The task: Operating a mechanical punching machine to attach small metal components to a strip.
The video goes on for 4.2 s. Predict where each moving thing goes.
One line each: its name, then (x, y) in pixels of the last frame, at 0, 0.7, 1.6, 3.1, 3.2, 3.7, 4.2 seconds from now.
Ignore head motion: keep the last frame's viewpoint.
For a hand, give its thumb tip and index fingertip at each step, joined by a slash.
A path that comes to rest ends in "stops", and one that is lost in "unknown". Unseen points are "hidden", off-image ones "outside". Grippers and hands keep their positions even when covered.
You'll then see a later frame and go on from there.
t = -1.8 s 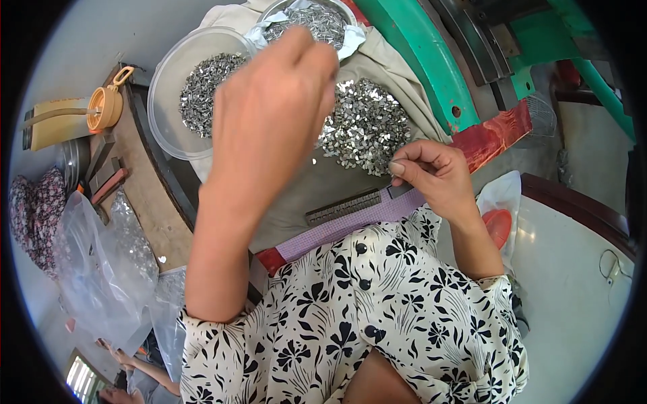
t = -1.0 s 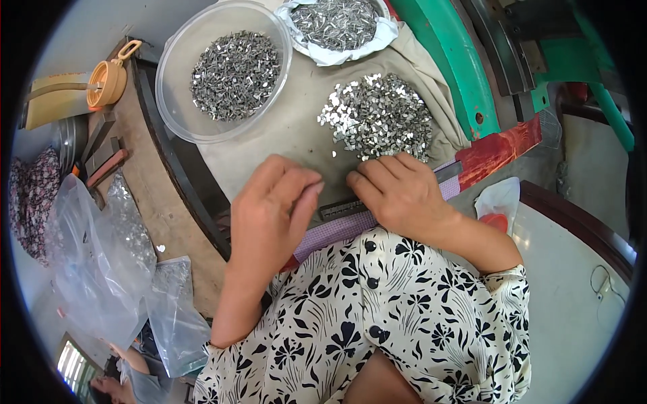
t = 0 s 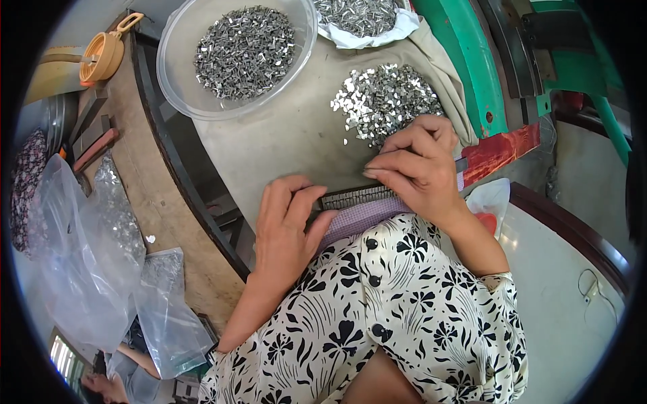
slotted metal jig bar: (357, 196) (338, 200) (339, 202) (344, 198) (343, 199) (348, 198) (352, 197)
right hand: (374, 174)/(375, 164) (344, 195)/(343, 186) (339, 198)/(336, 186) (356, 195)/(357, 183) (356, 195)/(357, 182) (364, 195)/(367, 181) (374, 193)/(377, 179)

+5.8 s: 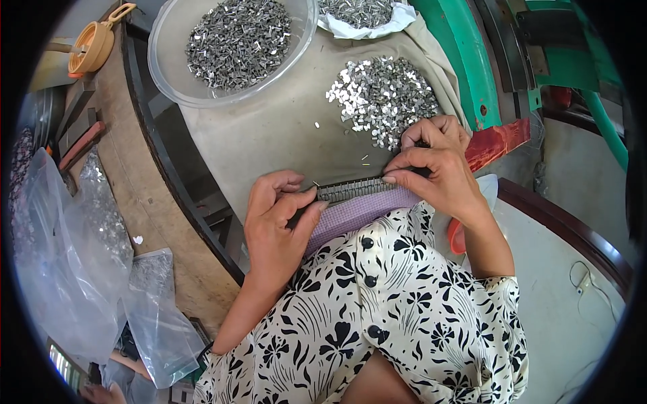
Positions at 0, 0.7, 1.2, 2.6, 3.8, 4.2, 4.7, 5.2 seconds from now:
flat dark metal cover bar: (448, 160) (448, 160) (448, 160) (448, 160) (448, 160) (448, 160) (431, 171) (432, 178)
right hand: (391, 183)/(394, 169) (403, 175)/(409, 166) (396, 30)/(402, 23) (377, 164)/(378, 154) (421, 41)/(427, 34) (454, 167)/(464, 159) (438, 182)/(444, 160) (440, 192)/(450, 173)

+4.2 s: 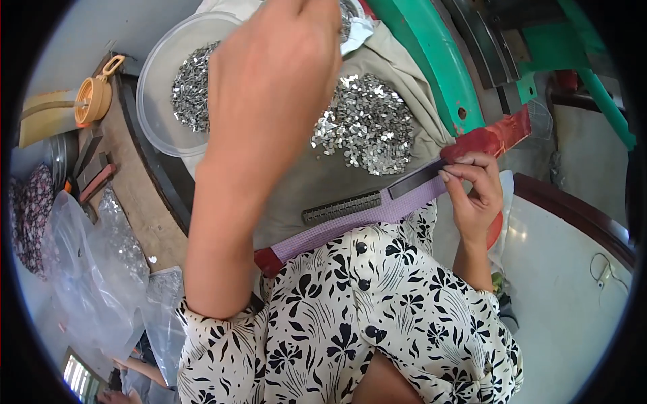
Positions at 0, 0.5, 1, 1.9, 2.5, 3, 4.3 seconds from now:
slotted metal jig bar: (342, 208) (342, 208) (342, 208) (334, 205) (336, 204) (344, 217) (438, 166)
flat dark metal cover bar: (418, 179) (415, 183) (414, 191) (336, 212) (341, 212) (343, 211) (447, 159)
left hand: (335, 36)/(327, 27) (297, 148)/(294, 139) (277, 214)/(269, 213) (299, 219)/(292, 221) (307, 223)/(298, 226) (309, 232)/(302, 216) (395, 171)/(408, 145)
right hand: (440, 176)/(448, 167) (429, 191)/(432, 169) (428, 202)/(436, 182) (363, 216)/(359, 198) (372, 215)/(369, 193) (379, 213)/(378, 192) (458, 178)/(472, 162)

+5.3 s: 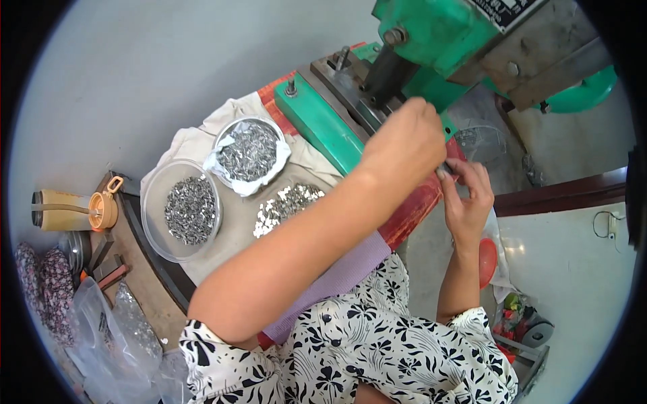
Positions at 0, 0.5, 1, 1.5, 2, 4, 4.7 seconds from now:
flat dark metal cover bar: (447, 167) (416, 140) (386, 117) (384, 115) (384, 114) (385, 117) (381, 127)
left hand: (409, 143)/(405, 142) (419, 178)/(417, 165) (395, 164)/(401, 135) (391, 162)/(401, 130) (396, 163)/(399, 129) (399, 170)/(378, 112) (389, 159)/(353, 106)
right hand: (442, 174)/(449, 163) (439, 176)/(442, 161) (414, 157)/(418, 144) (415, 117)/(408, 107) (411, 108)/(404, 103) unknown

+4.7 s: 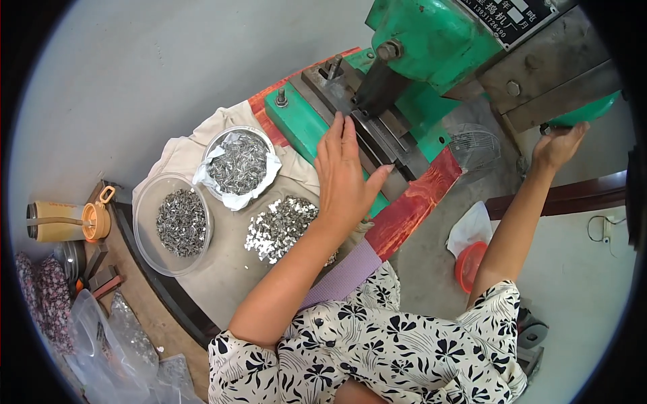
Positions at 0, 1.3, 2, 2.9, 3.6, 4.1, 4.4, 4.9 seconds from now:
slotted metal jig bar: (371, 141) (372, 125) (364, 131) (365, 133) (366, 130) (366, 127) (367, 128) (372, 146)
flat dark metal cover bar: (375, 138) (375, 121) (368, 126) (369, 130) (370, 126) (370, 122) (371, 124) (377, 142)
left hand: (383, 170)/(346, 117) (379, 143)/(346, 93) (374, 146)/(342, 97) (375, 145)/(342, 97) unknown

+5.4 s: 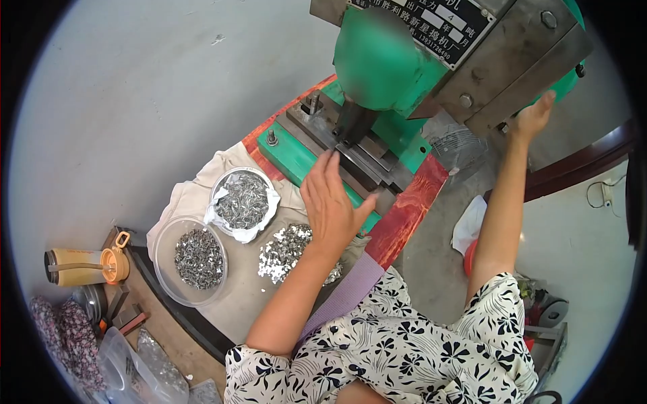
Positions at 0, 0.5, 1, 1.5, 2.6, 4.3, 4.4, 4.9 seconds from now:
slotted metal jig bar: (359, 170) (359, 153) (361, 152) (355, 153) (205, 253) (303, 315) stops
flat dark metal cover bar: (363, 165) (361, 149) (364, 145) (360, 145) (204, 242) (368, 246) (366, 249) (357, 254)
green press flywheel: (561, 86) (541, 101) hidden hidden hidden hidden hidden hidden
left hand: (371, 198)/(338, 154) (388, 206)/(377, 160) (384, 199)/(372, 157) (383, 193)/(376, 165) (207, 263)/(203, 237) (287, 316)/(279, 309) (280, 313)/(273, 306) (269, 293)/(262, 289)
right hand: (551, 93)/(536, 87) (399, 144)/(397, 144) (406, 142)/(402, 141) (404, 178)/(405, 165) (233, 231)/(225, 209) (386, 237)/(387, 229) (384, 240)/(383, 235) (302, 288)/(298, 283)

